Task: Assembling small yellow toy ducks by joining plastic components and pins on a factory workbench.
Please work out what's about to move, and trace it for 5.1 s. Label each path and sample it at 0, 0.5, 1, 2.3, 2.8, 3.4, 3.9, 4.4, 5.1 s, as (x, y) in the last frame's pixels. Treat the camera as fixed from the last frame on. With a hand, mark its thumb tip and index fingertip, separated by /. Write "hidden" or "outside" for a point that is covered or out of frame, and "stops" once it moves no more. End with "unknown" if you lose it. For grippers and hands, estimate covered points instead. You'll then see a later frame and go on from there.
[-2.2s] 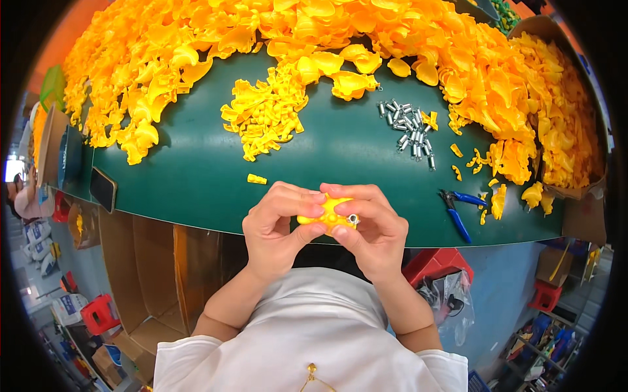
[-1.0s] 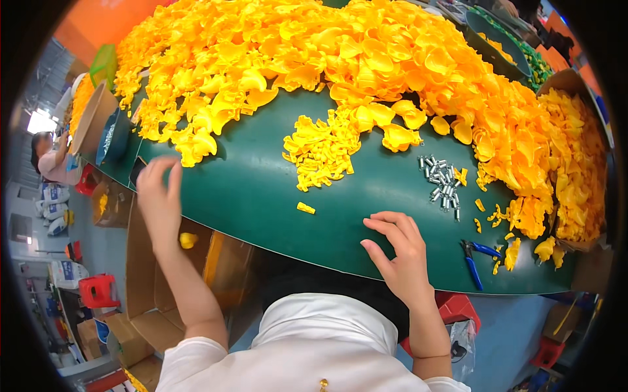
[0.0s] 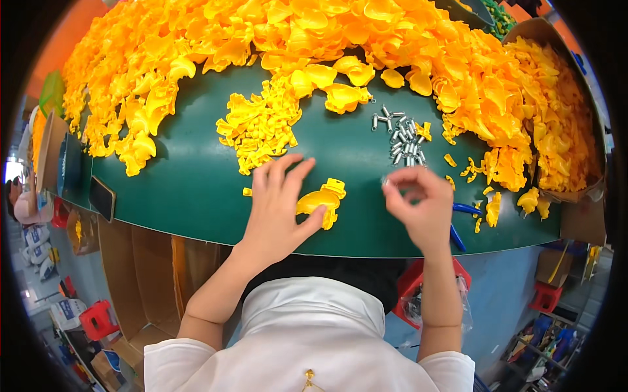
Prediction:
yellow duck body half: (320, 203) (326, 202) (320, 213) (345, 236) (334, 215) (334, 212) (330, 214) (319, 196) (321, 203)
silver metal pin: (386, 182) (344, 230) hidden hidden (338, 196) (336, 194) (343, 199) (346, 192) (348, 205)
curved yellow plastic piece: hidden hidden hidden hidden hidden hidden hidden (369, 178) (326, 196)
left hand: (316, 209)/(315, 176) (326, 198)/(329, 182) (335, 222)/(324, 194) (325, 249)/(333, 234) (331, 239)/(335, 225) (327, 238)/(338, 227) (328, 235)/(322, 227) (317, 222)/(319, 208) (313, 223)/(321, 214)
right hand: (389, 187)/(390, 182) (346, 235)/(347, 227) (344, 230)/(345, 219) (285, 189)/(273, 181) (356, 221)/(353, 213) (358, 232)/(352, 220) (447, 100)/(455, 95) (372, 177)/(369, 159) (337, 195)/(338, 185)

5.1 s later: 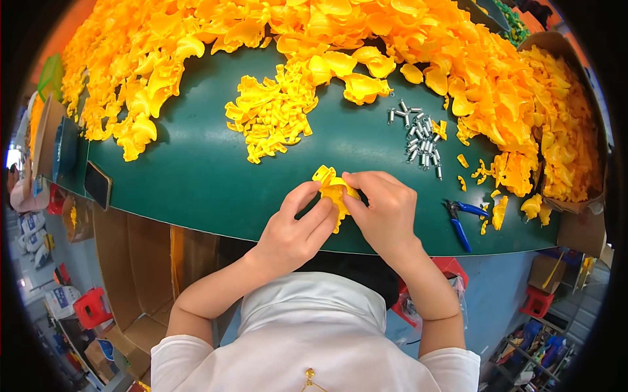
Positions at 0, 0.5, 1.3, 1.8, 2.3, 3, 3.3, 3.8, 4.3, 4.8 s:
yellow duck body half: (332, 196) (336, 198) (356, 216) (341, 205) (319, 217) (346, 228) (345, 229) (349, 232) (344, 221) (327, 223)
silver metal pin: (361, 200) (362, 209) (349, 186) (335, 176) (298, 206) (343, 244) (347, 244) (339, 223) (315, 205) (350, 219)
yellow duck body half: hidden hidden hidden (415, 185) (367, 193) (372, 229) (369, 229) (364, 230) (357, 223) (331, 210)
left hand: (322, 216)/(332, 207) (321, 212)/(334, 210) (329, 207)/(365, 199) (319, 199)/(347, 177) (309, 236)/(316, 174) (347, 267)/(354, 190) (347, 265)/(356, 191) (351, 244)/(353, 188) (319, 225)/(333, 187) (328, 230)/(325, 211)
right hand: (349, 189)/(351, 178) (356, 204)/(347, 178) (491, 144)/(498, 127) (444, 198)/(441, 188) (367, 207)/(368, 182) (353, 256)/(370, 200) (350, 257)/(366, 204) (337, 263)/(365, 184) (343, 248)/(366, 210) (334, 233)/(340, 210)

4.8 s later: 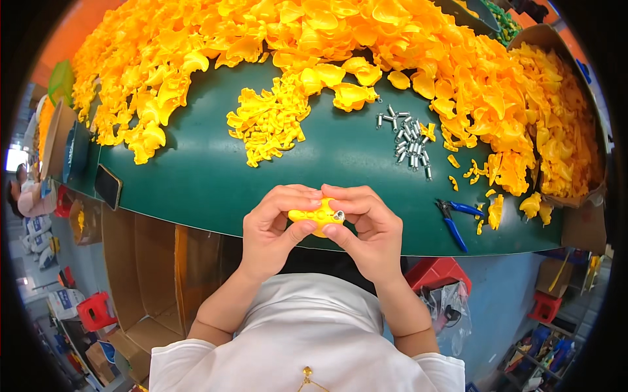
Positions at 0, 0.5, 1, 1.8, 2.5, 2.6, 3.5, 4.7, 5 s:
yellow duck body half: (317, 220) (293, 214) (146, 236) hidden hidden hidden hidden hidden hidden
silver metal pin: (339, 216) (290, 196) (159, 231) hidden hidden hidden hidden hidden hidden
yellow duck body half: (320, 208) (304, 213) (150, 238) hidden hidden hidden hidden hidden hidden
yellow duck body half: hidden hidden hidden hidden (338, 196) (339, 198) (345, 212) (329, 204) (333, 205)
silver metal pin: hidden hidden hidden hidden (368, 182) (368, 184) (366, 199) (351, 190) (353, 189)
left hand: (318, 226)/(314, 208) (259, 183)/(286, 191) (118, 231)/(146, 226) (241, 106)/(230, 117) (306, 199)/(321, 189) (309, 204)/(326, 196) (311, 221)/(332, 214) (317, 226)/(330, 211) (324, 223)/(333, 210)
right hand: (324, 229)/(328, 207) (303, 237)/(327, 207) (293, 235)/(292, 209) (379, 119)/(390, 122) (373, 184)/(372, 174) (371, 187)/(370, 178) (367, 201)/(365, 193) (358, 176)/(353, 165) (333, 130)/(321, 115)

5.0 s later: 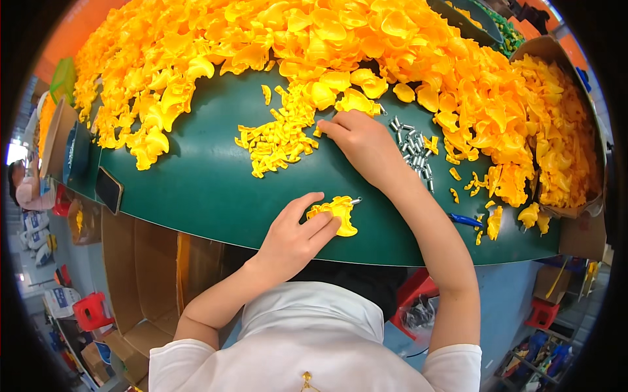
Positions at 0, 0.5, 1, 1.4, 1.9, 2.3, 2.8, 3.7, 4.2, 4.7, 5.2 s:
yellow duck body half: (336, 216) (344, 209) (341, 207) (341, 207) (328, 204) (339, 216) (341, 218) (337, 218) (338, 220) (347, 221) (357, 242)
silver metal pin: (355, 201) (352, 190) (349, 190) (350, 190) (350, 218) (357, 236) (360, 236) (361, 235) (362, 235) (369, 234) (363, 212)
curved yellow plastic piece: hidden hidden hidden hidden (373, 89) (388, 130) (368, 203) (343, 211) (341, 214) (352, 215) hidden
left hand: (327, 234)/(336, 221) (337, 231)/(344, 217) (334, 230)/(345, 217) (332, 229)/(344, 216) (326, 226)/(332, 215) (329, 236)/(336, 227) (328, 238)/(338, 227) (332, 238)/(339, 227) (331, 239)/(338, 228) (343, 252)/(342, 215) (335, 228)/(364, 218)
right hand: (336, 142)/(325, 127) (367, 218)/(361, 208) (363, 217)/(360, 210) (368, 233)/(357, 217) (383, 89)/(386, 80) (395, 133)/(392, 120) (371, 202)/(362, 190) (351, 214)/(360, 213) (355, 223)/(355, 211) (364, 223)/(365, 213) (445, 161)/(448, 150)

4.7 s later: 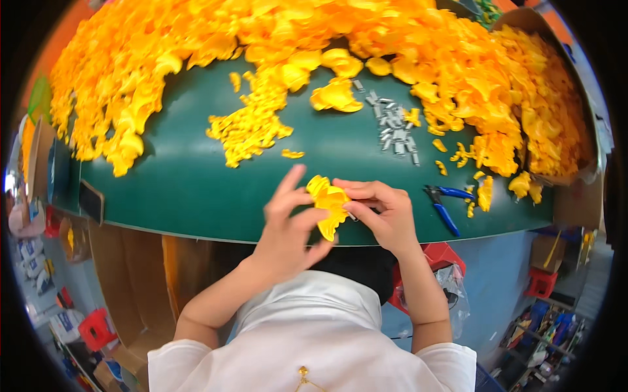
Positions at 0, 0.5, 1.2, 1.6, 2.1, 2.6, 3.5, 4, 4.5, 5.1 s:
yellow duck body half: (328, 206) (340, 227) (318, 213) (322, 216) (321, 221) (322, 213) (324, 217) (323, 228) (317, 220) (326, 215)
silver metal pin: (352, 217) (343, 194) (304, 209) (321, 230) (326, 236) (296, 198) (293, 206) (288, 224) (343, 221) (354, 193)
yellow duck body half: hidden (437, 111) (368, 188) (351, 212) (340, 220) (338, 216) (337, 217) (333, 225) (321, 203) (331, 214)
left hand: (327, 238)/(321, 200) (313, 214)/(345, 201) (313, 233)/(317, 175) (326, 248)/(320, 181) (326, 256)/(321, 186) (319, 234)/(316, 183) (327, 230)/(316, 178) (321, 267)/(318, 202) (315, 241)/(309, 195) (315, 235)/(313, 184)
right hand: (346, 206)/(345, 195) (425, 135)/(428, 122) (366, 209)/(371, 174) (348, 238)/(355, 187) (336, 249)/(339, 202) (328, 242)/(342, 190) (330, 244)/(347, 210) (330, 250)/(342, 213) (324, 252)/(334, 194) (348, 209)/(335, 192)

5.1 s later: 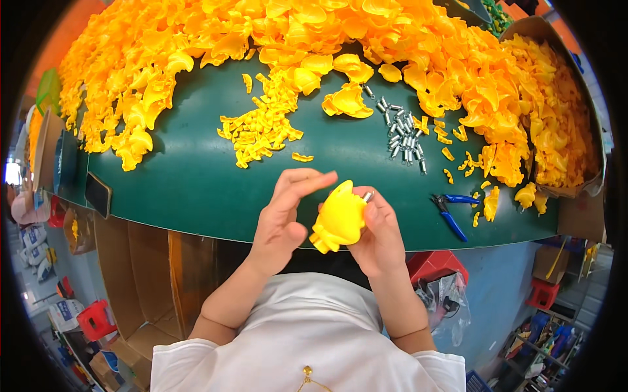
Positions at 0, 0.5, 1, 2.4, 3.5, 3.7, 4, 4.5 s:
yellow duck body half: (339, 217) (340, 227) (120, 237) hidden hidden hidden hidden hidden
yellow duck body half: (343, 217) (341, 219) (123, 235) hidden hidden hidden hidden hidden
yellow duck body half: (346, 102) (346, 102) (346, 102) (346, 102) (317, 188) (322, 197) (321, 201) (322, 216)
silver metal pin: hidden hidden hidden hidden (363, 168) (348, 199) (350, 195) (348, 206)
curved yellow plastic piece: hidden hidden hidden (323, 122) (297, 142) stops
left hand: (327, 236)/(328, 186) (341, 250)/(337, 199) (125, 240)/(109, 226) (324, 140)/(322, 113) (320, 182)/(329, 174) (333, 194)/(336, 184) (335, 206)/(336, 193) (332, 217)/(335, 201)
right hand: (360, 212)/(348, 195) (341, 245)/(347, 213) unknown

